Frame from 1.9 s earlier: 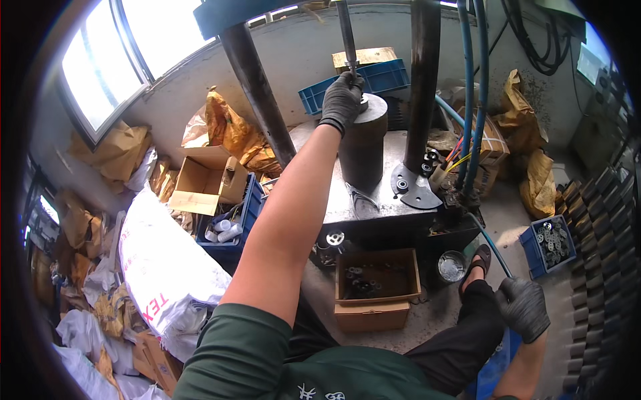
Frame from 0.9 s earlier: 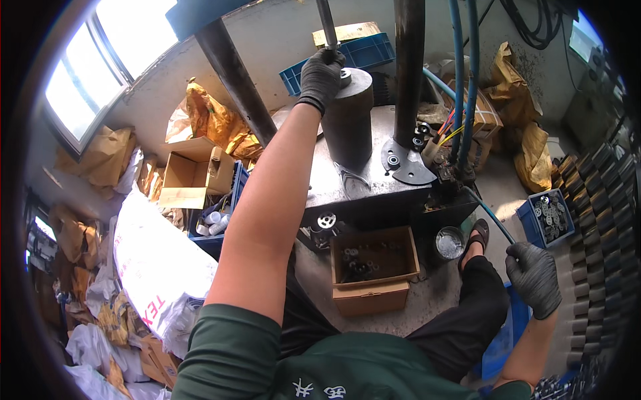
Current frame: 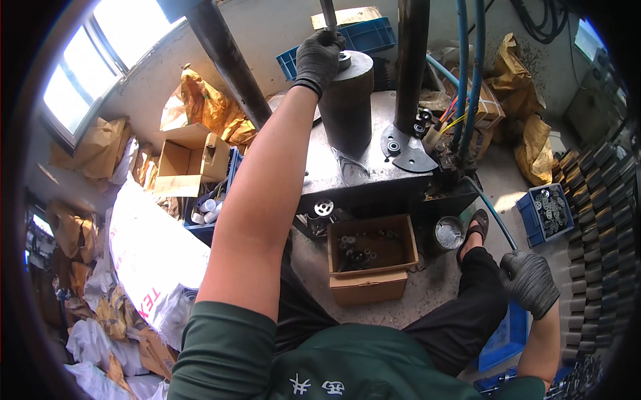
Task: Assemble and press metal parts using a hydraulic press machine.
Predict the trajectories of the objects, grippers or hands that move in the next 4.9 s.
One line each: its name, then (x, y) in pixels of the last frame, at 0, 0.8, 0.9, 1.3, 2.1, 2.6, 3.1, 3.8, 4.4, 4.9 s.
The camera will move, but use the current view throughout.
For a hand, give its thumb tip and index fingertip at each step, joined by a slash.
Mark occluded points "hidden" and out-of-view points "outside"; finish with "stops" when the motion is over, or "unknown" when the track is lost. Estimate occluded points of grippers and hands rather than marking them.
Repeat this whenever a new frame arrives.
press lever with ball knob: (496, 217) (497, 216) (497, 216) (497, 210) (496, 209) (501, 169) (508, 182) (516, 200) stops
dark steel sleeve tube: (329, 13) (327, 12) (328, 13) (328, 15) (326, 17) (309, 9) (334, 55) (374, 150) (372, 165) (377, 166)
steel shaft with bearing and disc: (337, 52) (336, 54) (336, 54) (337, 55) (335, 57) (321, 57) (291, 47) (368, 213) (392, 214) (399, 221)
left hand: (342, 42)/(340, 40) (338, 29)/(336, 34) (338, 30)/(336, 35) (339, 32)/(337, 40) (336, 35)/(338, 39) (322, 38)/(328, 34) (293, 39)/(301, 34) (373, 184)/(379, 194) (384, 185)/(390, 191) (405, 222)/(404, 212)
right hand: (504, 272)/(510, 269) (509, 270)/(510, 267) (509, 269)/(511, 266) (517, 258)/(512, 246) (515, 254)/(510, 244) (537, 130)/(535, 120) (508, 72)/(505, 67) (437, 288)/(433, 270) (403, 252)/(400, 247) (411, 229)/(395, 224)

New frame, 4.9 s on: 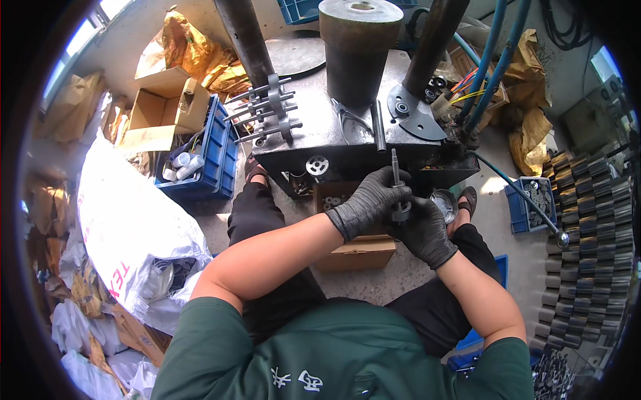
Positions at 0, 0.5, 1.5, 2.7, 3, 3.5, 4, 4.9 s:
steel shaft with bearing and disc: (398, 188) (396, 183) (266, 130) stops
steel shaft: hidden hidden hidden hidden hidden hidden (235, 271) (348, 143)
left hand: (410, 191)/(408, 180) (403, 191)/(403, 172) (254, 114)/(258, 116) (221, 279)/(217, 272) (241, 279)/(232, 274) (239, 276)/(233, 271) (229, 270)/(232, 269) (357, 152)/(363, 150)
right hand: (416, 200)/(396, 192) (417, 187)/(397, 196) (396, 202)/(383, 202) (463, 206)/(458, 204) (464, 209)/(461, 208) (455, 231)/(451, 223) (450, 228)/(442, 221) (365, 202)/(363, 186)

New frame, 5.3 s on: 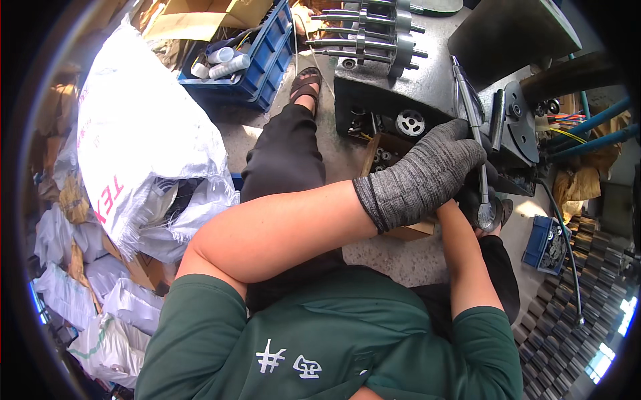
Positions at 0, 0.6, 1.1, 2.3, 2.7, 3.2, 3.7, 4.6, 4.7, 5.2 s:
steel shaft: (474, 135) (478, 148) (491, 160) (481, 211) (477, 205) (462, 153) (462, 157) (462, 125) (470, 134) (478, 153)
round perforated metal disc: (410, 123) (410, 123) (410, 123) (410, 123) (410, 123) (410, 123) (410, 123) (518, 65) (532, 58) hidden
small ball bearing: hidden hidden hidden (506, 189) (503, 189) (485, 174) (462, 156) (461, 117) (469, 124) (477, 140)
left hand: (482, 157)/(482, 152) (488, 165)/(487, 159) (494, 181)/(495, 172) (470, 236)/(468, 223) (459, 221)/(462, 206) (433, 181)/(441, 162) (456, 189)/(459, 164) (472, 159)/(477, 142) (476, 164)/(480, 148) (486, 173)/(489, 167)
right hand: (409, 180)/(412, 162) (400, 188)/(401, 168) (411, 189)/(411, 167) (518, 198)/(517, 179) (516, 184)/(504, 173) (480, 170)/(466, 163) (497, 188)/(483, 165) (387, 178)/(384, 158) (399, 204)/(396, 187) unknown

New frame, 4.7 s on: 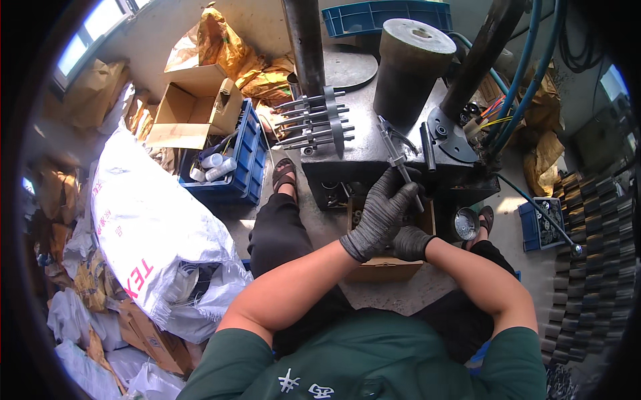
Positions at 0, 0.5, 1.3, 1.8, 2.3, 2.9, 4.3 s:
press lever with ball knob: (539, 208) (539, 208) (539, 208) (539, 208) (534, 206) (549, 191) (528, 203)
dark steel sleeve tube: (428, 146) (428, 146) (428, 146) (426, 148) (422, 145) (383, 104) outside
steel shaft: (401, 167) (415, 178) (443, 206) (437, 203) (428, 184) (408, 138) (408, 2)
round perforated metal disc: (419, 90) (451, 37) (422, 30) stops
small ball bearing: (398, 161) (411, 169) (443, 201) (437, 198) (428, 182) (409, 134) outside
left hand: (412, 185)/(413, 173) (426, 189)/(429, 184) (445, 221)/(445, 217) (443, 219)/(444, 222) (435, 184)/(433, 188) (410, 142)/(411, 107) (412, 1)/outside
right hand: (384, 247)/(377, 235) (458, 55)/(457, 41) (416, 32)/(426, 28) (507, 106)/(503, 95) (561, 217)/(560, 210) (585, 168)/(592, 156) (547, 235)/(545, 217)

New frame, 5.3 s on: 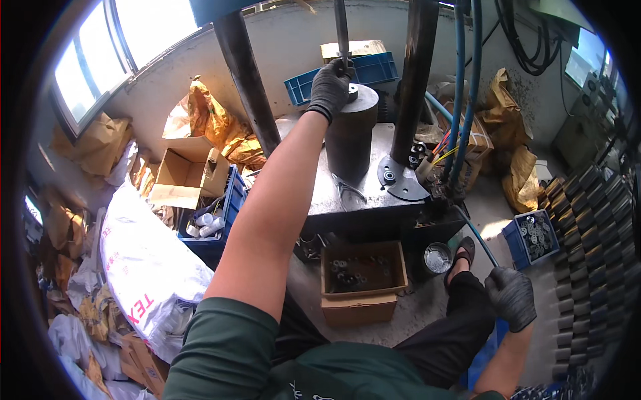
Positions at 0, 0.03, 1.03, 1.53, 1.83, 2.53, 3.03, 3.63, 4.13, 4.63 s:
press lever with ball knob: (479, 238) (480, 238) (502, 187) (485, 237) (485, 242) (485, 240) (486, 239) (485, 236) (482, 229) (474, 170)
dark steel sleeve tube: (342, 27) (343, 27) (336, 39) (345, 46) (344, 47) (345, 46) (342, 45) (343, 46) (339, 45) (301, 34)
steel shaft: (347, 70) (348, 70) (342, 74) (347, 75) (346, 77) (347, 83) (346, 82) (347, 83) (343, 81) (314, 77)
left hand: (351, 71)/(348, 67) (351, 70)/(348, 66) (351, 69)/(351, 73) (353, 70)/(349, 71) (353, 71)/(349, 71) (348, 62)/(350, 70) (347, 66)/(348, 70) (349, 68)/(349, 72) (347, 67)/(348, 71) (319, 66)/(323, 60)
right hand: (489, 280)/(495, 282) (489, 280)/(496, 282) (537, 135)/(538, 130) (495, 275)/(494, 263) (490, 287)/(494, 284) (493, 285)/(494, 282) (499, 277)/(495, 268) (501, 274)/(497, 264) (508, 261)/(502, 249) (504, 111)/(506, 110)

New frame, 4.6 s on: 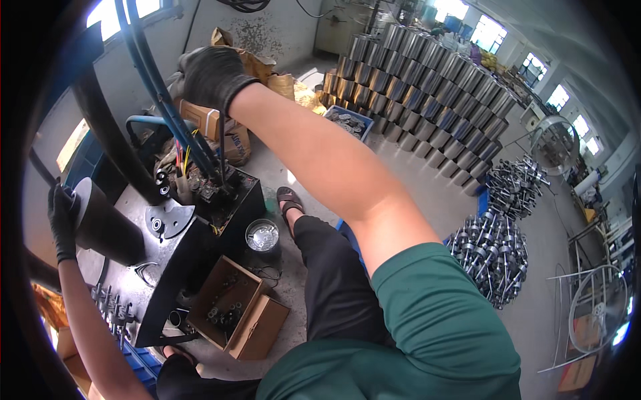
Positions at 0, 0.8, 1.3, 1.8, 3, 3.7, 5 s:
press lever with ball knob: (221, 145) (209, 146) (269, 173) stops
dark steel sleeve tube: (42, 168) (109, 300) (169, 251) (161, 250) stops
steel shaft: (66, 198) (122, 259) (207, 287) (200, 268) (186, 273) (144, 327) (142, 332)
round perforated metal disc: (73, 202) (130, 250) (219, 299) (211, 271) (203, 285) (159, 316) (145, 321)
small ball bearing: hidden hidden hidden hidden (191, 273) (143, 328) hidden
left hand: (63, 186)/(64, 175) (123, 263)/(119, 244) (197, 267)/(210, 269) (183, 252)/(195, 251) (195, 282)/(180, 266) (143, 314)/(143, 314) outside
right hand: (186, 81)/(193, 76) (202, 135)/(214, 125) (210, 254)/(206, 250) (218, 243)/(213, 236) (211, 256)/(210, 278) (209, 266)/(210, 281) (261, 209)/(256, 210)

